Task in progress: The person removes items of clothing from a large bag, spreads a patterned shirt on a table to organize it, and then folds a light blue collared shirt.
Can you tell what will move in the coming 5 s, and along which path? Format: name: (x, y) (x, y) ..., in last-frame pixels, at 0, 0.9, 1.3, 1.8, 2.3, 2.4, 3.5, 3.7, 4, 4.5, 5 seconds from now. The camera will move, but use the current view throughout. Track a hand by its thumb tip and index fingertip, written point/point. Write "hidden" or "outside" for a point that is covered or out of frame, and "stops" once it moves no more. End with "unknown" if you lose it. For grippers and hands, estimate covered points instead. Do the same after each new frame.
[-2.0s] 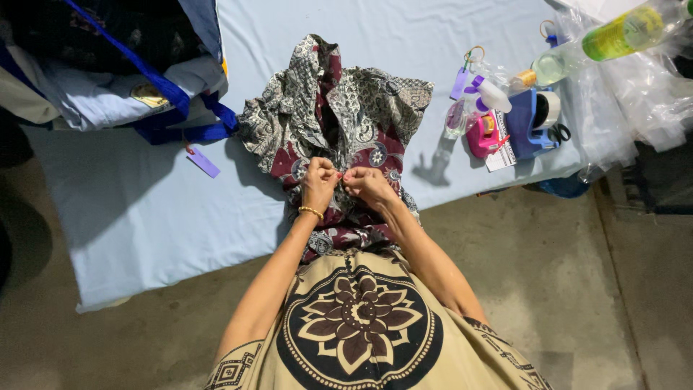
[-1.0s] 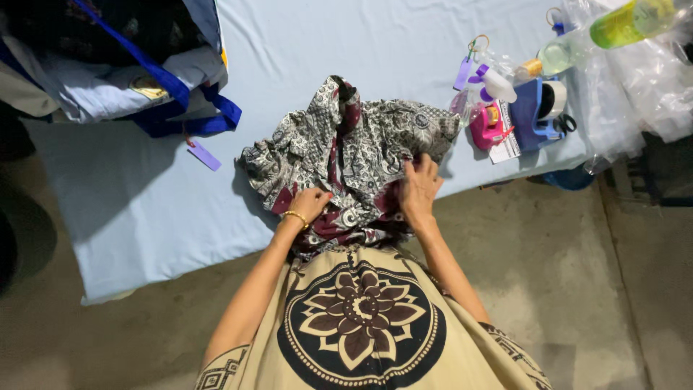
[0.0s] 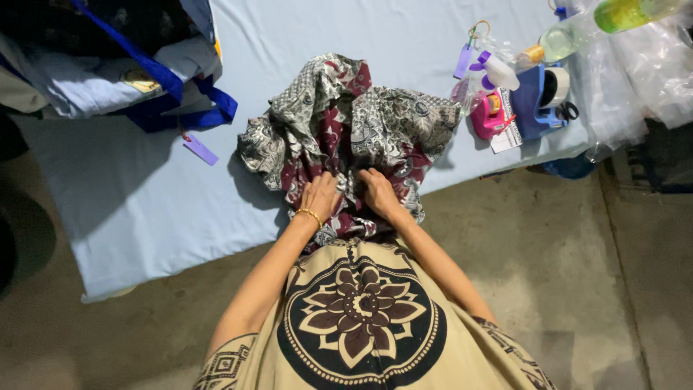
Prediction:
left hand: (338, 194)/(336, 183) (341, 167)/(339, 168) (342, 166)/(345, 168) (347, 164)/(348, 169) (350, 165)/(346, 168) (349, 166)/(348, 170) (350, 175)/(348, 172) (336, 177)/(336, 177) (332, 180)/(328, 173) (336, 177)/(333, 176) (341, 165)/(339, 166)
right hand: (369, 186)/(360, 176) (352, 189)/(349, 170) (349, 170)/(351, 168) (351, 169)/(351, 167) (354, 168)/(354, 168) (354, 165)/(353, 167) (352, 164)/(356, 171) (361, 167)/(364, 171) (353, 174)/(356, 170) (353, 164)/(353, 166) (349, 160)/(348, 159)

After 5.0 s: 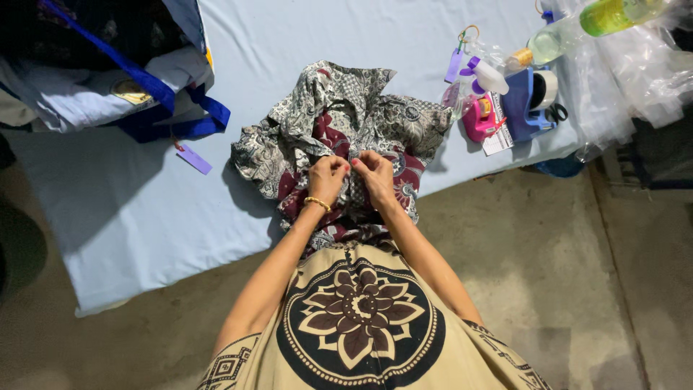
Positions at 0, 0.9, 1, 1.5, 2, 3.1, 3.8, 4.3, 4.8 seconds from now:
maroon and grey patterned shirt: (343, 152) (342, 146) (342, 146) (341, 145) (337, 145) (336, 143) (331, 141) (334, 150) (338, 152)
left hand: (345, 166)/(343, 167) (342, 164)/(341, 164) (344, 166)/(341, 166) (343, 166)/(340, 168) (341, 164)/(339, 165) (338, 163)/(335, 165) (332, 164)/(325, 157) (311, 132)/(291, 106) (300, 113)/(282, 82)
right hand: (353, 161)/(353, 160) (351, 172)/(356, 175) (350, 169)/(356, 176) (352, 171)/(358, 177) (351, 163)/(360, 170) (341, 166)/(345, 165) (342, 174)/(344, 174) (346, 185)/(348, 189) (362, 145)/(363, 144)

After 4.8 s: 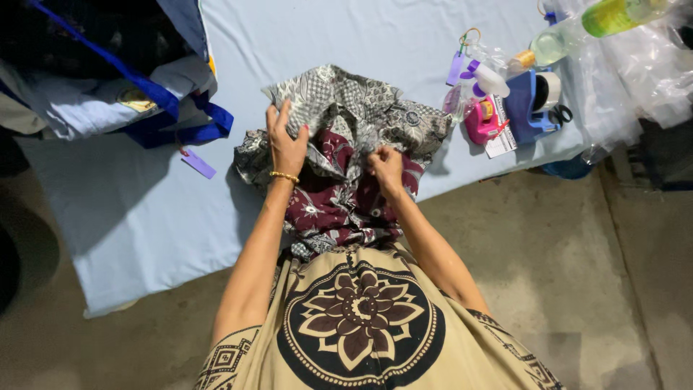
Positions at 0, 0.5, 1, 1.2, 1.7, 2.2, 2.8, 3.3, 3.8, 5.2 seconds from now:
maroon and grey patterned shirt: (344, 163) (347, 162) (354, 177) (352, 151) (352, 139) (349, 156) (327, 161) (301, 148) (324, 161) (336, 222)
left hand: (304, 127)/(286, 98) (319, 133)/(310, 94) (316, 150)/(312, 136) (260, 91)/(225, 67) (309, 179)/(300, 161) (295, 143)/(301, 151) (248, 142)/(248, 131) (234, 78)/(224, 57) (252, 155)/(250, 151) (303, 197)/(307, 185)
right hand: (369, 154)/(370, 153) (375, 143)/(394, 135) (398, 147)/(400, 145) (429, 106)/(439, 89) (401, 192)/(416, 160) (397, 155)/(392, 156) (405, 126)/(408, 116) (433, 100)/(419, 74) (412, 152)/(392, 126) (370, 255)/(348, 230)

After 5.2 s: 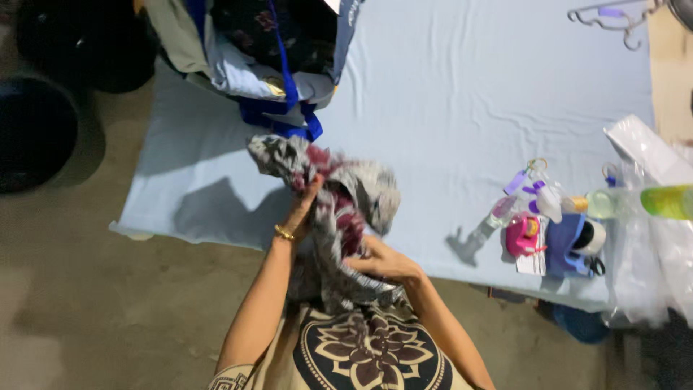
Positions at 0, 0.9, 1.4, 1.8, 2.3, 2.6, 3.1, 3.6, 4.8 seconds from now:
maroon and grey patterned shirt: (338, 211) (129, 243) (199, 186) (166, 152) stops
light blue collared shirt: (249, 78) (249, 78) (249, 78) (232, 84) (230, 77) (252, 84) (264, 133) (320, 166) (353, 157)
large tote bag with blue straps: (260, 38) (260, 38) (260, 38) (260, 38) (230, 16) (226, 14) (211, 15) (220, 29) (220, 29)
left hand: (321, 195)/(329, 189) (82, 257)/(75, 237) (207, 187)/(181, 171) (213, 131)/(198, 101) (109, 68)/(119, 76) (123, 77)/(122, 78) (193, 87)/(184, 85) (273, 138)/(261, 131) (328, 215)/(343, 193)
right hand: (349, 265)/(342, 238) (198, 267)/(191, 267) (226, 181)/(230, 173) (225, 79)/(232, 71) (215, 92)/(209, 58) (257, 94)/(254, 79) (273, 131)/(258, 117) (331, 129)/(343, 106) (406, 187)/(412, 187)

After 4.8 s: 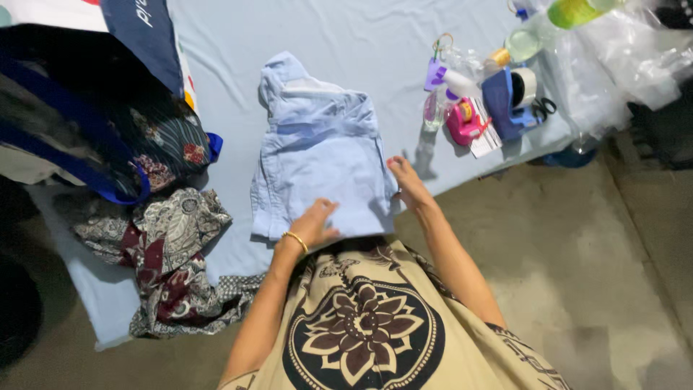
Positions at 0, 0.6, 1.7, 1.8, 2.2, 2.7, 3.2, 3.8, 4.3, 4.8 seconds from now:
light blue collared shirt: (323, 157) (329, 154) (318, 171) (315, 173) (297, 194) (297, 178) (308, 167) (321, 173) (258, 180) (314, 181)
clear spray bottle with purple and white nozzle: (446, 97) (446, 97) (442, 122) (439, 120) (434, 113) (458, 67) (458, 108) stops
left hand: (336, 231)/(338, 202) (310, 205)/(304, 193) (330, 157)/(327, 141) (351, 156)/(350, 141) (415, 163)/(412, 135) (295, 151)/(287, 131) (254, 159)/(243, 167) (278, 163)/(271, 170) (163, 177)/(166, 196) (284, 143)/(270, 125)
right hand: (392, 162)/(395, 156) (374, 168)/(391, 139) (427, 132)/(445, 132) (424, 135)/(439, 138) (418, 133)/(429, 128) (441, 124)/(470, 116) (361, 153)/(365, 147) (358, 220)/(358, 218) (287, 208)/(280, 190) (377, 153)/(386, 136)

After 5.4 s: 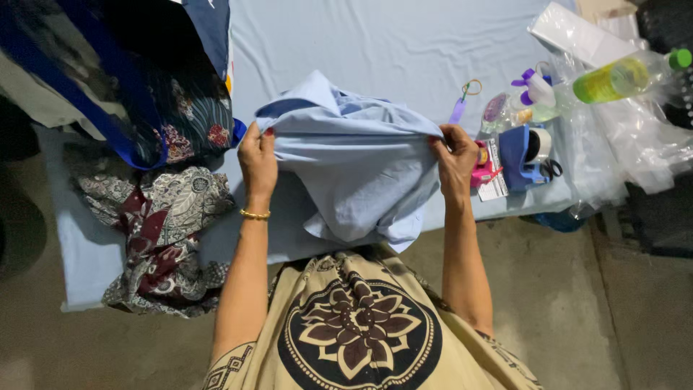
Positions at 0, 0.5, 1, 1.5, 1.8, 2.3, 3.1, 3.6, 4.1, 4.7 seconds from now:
light blue collared shirt: (355, 157) (349, 173) (355, 180) (354, 176) (347, 183) (358, 179) (367, 174) stops
left hand: (271, 134)/(272, 128) (272, 184)/(247, 163) (302, 168)/(302, 156) (322, 194)/(324, 183) (311, 177)/(307, 160) (367, 187)/(369, 181) (390, 238)/(395, 232) (383, 173)/(371, 148) (385, 207)/(385, 192) (378, 170)/(372, 154)
right hand: (431, 140)/(433, 134) (371, 187)/(386, 164) (429, 164)/(432, 155) (368, 175)/(368, 167) (368, 181)/(368, 182) (382, 185)/(385, 174) (389, 183)/(389, 168) (392, 186)/(392, 172) (393, 187)/(392, 173) (391, 191)/(387, 176)

